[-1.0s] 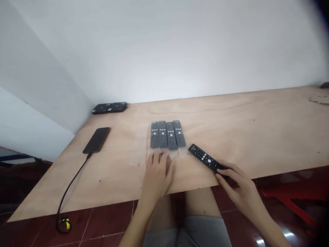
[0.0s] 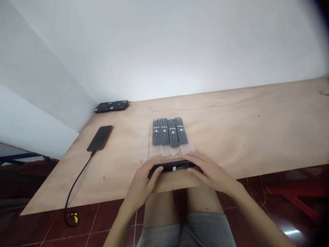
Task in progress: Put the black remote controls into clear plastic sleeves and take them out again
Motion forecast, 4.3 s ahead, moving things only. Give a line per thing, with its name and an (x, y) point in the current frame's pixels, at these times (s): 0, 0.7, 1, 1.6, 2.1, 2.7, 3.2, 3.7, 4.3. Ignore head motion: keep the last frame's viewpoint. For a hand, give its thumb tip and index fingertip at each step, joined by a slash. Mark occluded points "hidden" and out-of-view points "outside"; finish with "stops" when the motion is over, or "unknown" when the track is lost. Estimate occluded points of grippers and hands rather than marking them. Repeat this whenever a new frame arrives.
black remote control: (172, 167) (175, 167) (175, 166) (176, 168) (176, 167) (177, 167) (177, 167) (183, 165) (187, 164)
clear plastic sleeve: (141, 143) (141, 143) (141, 143) (141, 143) (141, 143) (141, 143) (141, 143) (143, 143) (144, 159)
black battery cover: hidden (162, 168) (163, 167) (153, 169) (151, 170) (161, 170) (165, 170) hidden hidden
left hand: (162, 168)/(167, 162) (169, 168)/(167, 163) (168, 172)/(171, 158) (156, 175)/(158, 161) (153, 175)/(155, 162) (164, 175)/(167, 165) (168, 173)/(171, 164) (140, 161)/(144, 155) (160, 176)/(164, 175)
right hand: (190, 169)/(181, 158) (183, 171)/(178, 159) (182, 172)/(178, 160) (184, 173)/(179, 161) (185, 172)/(179, 160) (183, 174)/(178, 162) (183, 174)/(178, 161) (188, 166)/(181, 162) (193, 172)/(185, 158)

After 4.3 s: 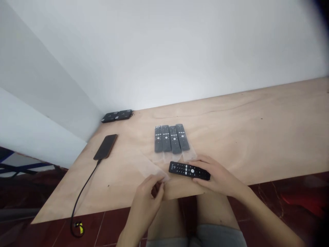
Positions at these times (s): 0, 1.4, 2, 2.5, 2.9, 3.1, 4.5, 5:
black remote control: (189, 171) (196, 175) (188, 176) (184, 175) (165, 184) (173, 181) (200, 144) (192, 135)
clear plastic sleeve: (147, 167) (152, 172) (152, 180) (154, 183) (165, 184) (175, 180) (201, 147) (193, 138)
left hand: (162, 183)/(166, 182) (173, 183)/(177, 171) (180, 183)/(185, 167) (173, 185)/(176, 164) (187, 182)/(192, 160) (188, 184)/(192, 162) (166, 170)/(169, 167) (169, 174)/(169, 162)
right hand: (196, 179)/(187, 164) (202, 183)/(192, 169) (192, 184)/(183, 165) (209, 167)/(201, 158) (190, 174)/(189, 154) (196, 172)/(191, 160) (200, 155)/(199, 142) (194, 153)/(192, 150)

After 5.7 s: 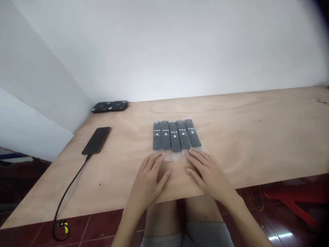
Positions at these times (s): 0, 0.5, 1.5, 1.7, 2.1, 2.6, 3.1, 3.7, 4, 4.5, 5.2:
black remote control: (157, 135) (157, 135) (155, 142) (157, 156) (166, 176) (162, 172) (162, 171) (170, 174) (198, 170) (204, 168) (176, 177)
clear plastic sleeve: (157, 140) (157, 140) (156, 147) (160, 161) (174, 178) (169, 171) (169, 171) (168, 174) (166, 172) (152, 167) (139, 163)
left hand: (166, 170)/(168, 156) (165, 171)/(167, 167) (164, 173)/(164, 168) (179, 191)/(182, 183) (169, 185)/(173, 169) (162, 176)/(164, 162) (158, 174)/(164, 163) (160, 179)/(164, 166) (159, 177)/(163, 166) (145, 164)/(146, 157) (143, 165)/(144, 159)
right hand: (189, 170)/(184, 155) (191, 169)/(186, 162) (193, 167)/(187, 162) (194, 166)/(187, 162) (202, 164)/(193, 156) (192, 173)/(192, 176) (187, 170)/(181, 168) (186, 172)/(187, 176) (218, 167)/(216, 169) (223, 168)/(217, 163) (188, 186)/(184, 184)

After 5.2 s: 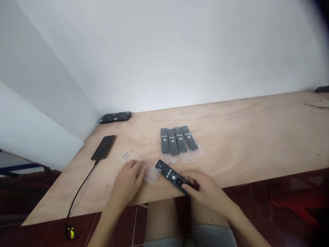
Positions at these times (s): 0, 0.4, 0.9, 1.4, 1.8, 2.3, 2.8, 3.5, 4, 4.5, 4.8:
black remote control: (174, 178) (163, 172) (154, 161) (155, 147) stops
clear plastic sleeve: (141, 167) (134, 164) (138, 159) (140, 149) stops
black remote control: (165, 141) (165, 141) (165, 141) (165, 141) (165, 141) (165, 146) (182, 172) (168, 180) stops
clear plastic sleeve: (166, 145) (166, 145) (166, 145) (166, 145) (166, 145) (166, 150) (186, 174) (175, 177) stops
left hand: (145, 168)/(146, 163) (135, 170)/(140, 165) (139, 177)/(141, 175) (143, 168)/(146, 160) (143, 168)/(145, 164) (145, 171)/(148, 163) (146, 174)/(151, 168) (161, 185)/(165, 170) (161, 185)/(167, 173) stops
right hand: (185, 185)/(181, 183) (170, 183)/(165, 174) (161, 183)/(157, 182) (155, 172)/(152, 160) (156, 168)/(155, 152) (163, 171)/(161, 158) (200, 187)/(192, 186) (204, 175)/(199, 163) (198, 170)/(197, 170) (197, 169)/(196, 177) (196, 173)/(193, 180)

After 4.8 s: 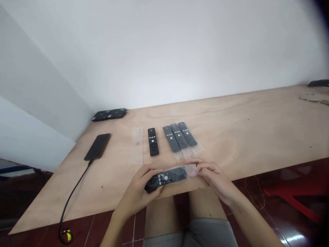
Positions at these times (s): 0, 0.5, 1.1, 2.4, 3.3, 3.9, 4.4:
black remote control: (166, 178) (165, 178) (165, 178) (186, 171) (189, 174) (170, 157) (162, 144)
clear plastic sleeve: (173, 176) (173, 175) (170, 176) (175, 173) (145, 183) (149, 182) (150, 184)
left hand: (159, 183)/(164, 172) (158, 184)/(162, 173) (158, 184)/(161, 174) (160, 182)/(164, 170) (129, 182)/(131, 178) (134, 182)/(136, 170) (136, 183)/(138, 171)
right hand: (195, 169)/(192, 177) (194, 164)/(184, 169) (183, 175)/(183, 172) (206, 167)/(203, 167) (202, 176)/(198, 173) (180, 168)/(178, 170) (169, 162)/(165, 155)

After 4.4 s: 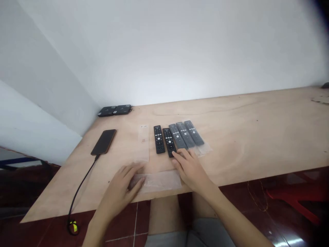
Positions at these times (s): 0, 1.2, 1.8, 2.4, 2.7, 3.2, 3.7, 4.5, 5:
clear plastic sleeve: (156, 182) (161, 177) (170, 171) (148, 156) (140, 148) (141, 145) stops
black remote control in clear sleeve: (177, 137) (177, 137) (177, 137) (177, 137) (177, 137) (177, 137) (177, 138) (186, 158) (181, 171)
left hand: (142, 179)/(145, 167) (135, 172)/(136, 165) (138, 161)/(135, 159) (140, 146)/(137, 144) (138, 135)/(136, 135) (155, 143)/(156, 139) (169, 157)/(170, 146) (175, 162)/(177, 152) (179, 180)/(181, 164)
right hand: (176, 160)/(172, 154) (189, 174)/(184, 164) (177, 166)/(177, 171) (173, 161)/(169, 163) (180, 164)/(175, 166) (180, 162)/(176, 165) (183, 159)/(176, 152) (204, 177)/(195, 170) (198, 179)/(190, 168)

